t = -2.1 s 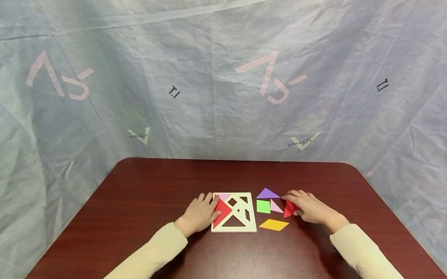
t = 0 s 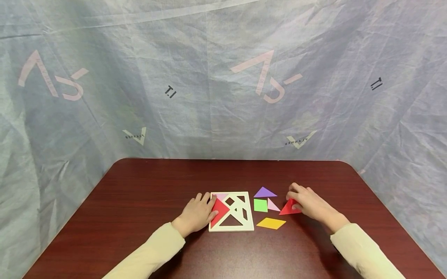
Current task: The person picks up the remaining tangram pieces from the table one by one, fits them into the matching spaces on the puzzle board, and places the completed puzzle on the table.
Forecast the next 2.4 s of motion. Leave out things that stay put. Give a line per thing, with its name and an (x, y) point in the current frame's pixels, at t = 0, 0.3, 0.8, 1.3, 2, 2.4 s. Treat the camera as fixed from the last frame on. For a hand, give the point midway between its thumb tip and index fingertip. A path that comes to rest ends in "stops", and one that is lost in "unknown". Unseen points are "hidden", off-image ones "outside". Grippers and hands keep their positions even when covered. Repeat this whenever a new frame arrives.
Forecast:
large red triangle piece: (291, 208) (292, 207) (293, 207) (292, 206) (278, 206) (270, 207)
right hand: (291, 206) (292, 203) (294, 201) (294, 199) (280, 199) (272, 200)

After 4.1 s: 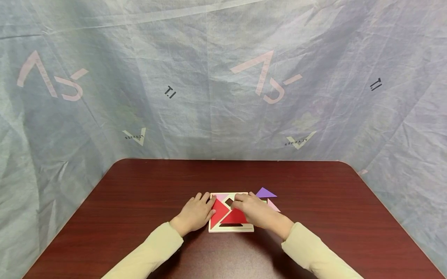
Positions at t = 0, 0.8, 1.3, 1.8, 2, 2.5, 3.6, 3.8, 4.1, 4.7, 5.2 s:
right hand: (239, 211) (232, 214) (231, 214) (228, 215) (227, 215) (228, 216) (231, 222) (232, 222) (233, 220) (247, 212) (257, 211)

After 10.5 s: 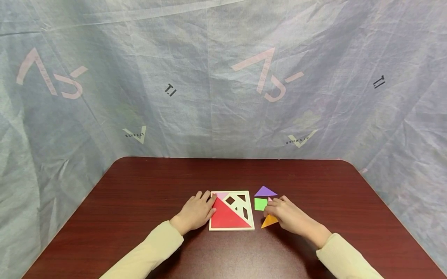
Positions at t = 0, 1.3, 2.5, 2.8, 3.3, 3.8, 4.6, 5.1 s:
orange parallelogram piece: (270, 220) (261, 214) (249, 214) (249, 214) (249, 215) stops
right hand: (269, 216) (262, 209) (248, 210) (248, 209) (246, 212) (245, 213) stops

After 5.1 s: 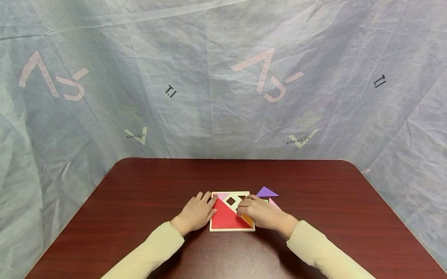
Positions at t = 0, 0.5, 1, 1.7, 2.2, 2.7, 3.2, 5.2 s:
right hand: (243, 216) (245, 217) (244, 217) (243, 217) (250, 211) (257, 210) (262, 209) (264, 207)

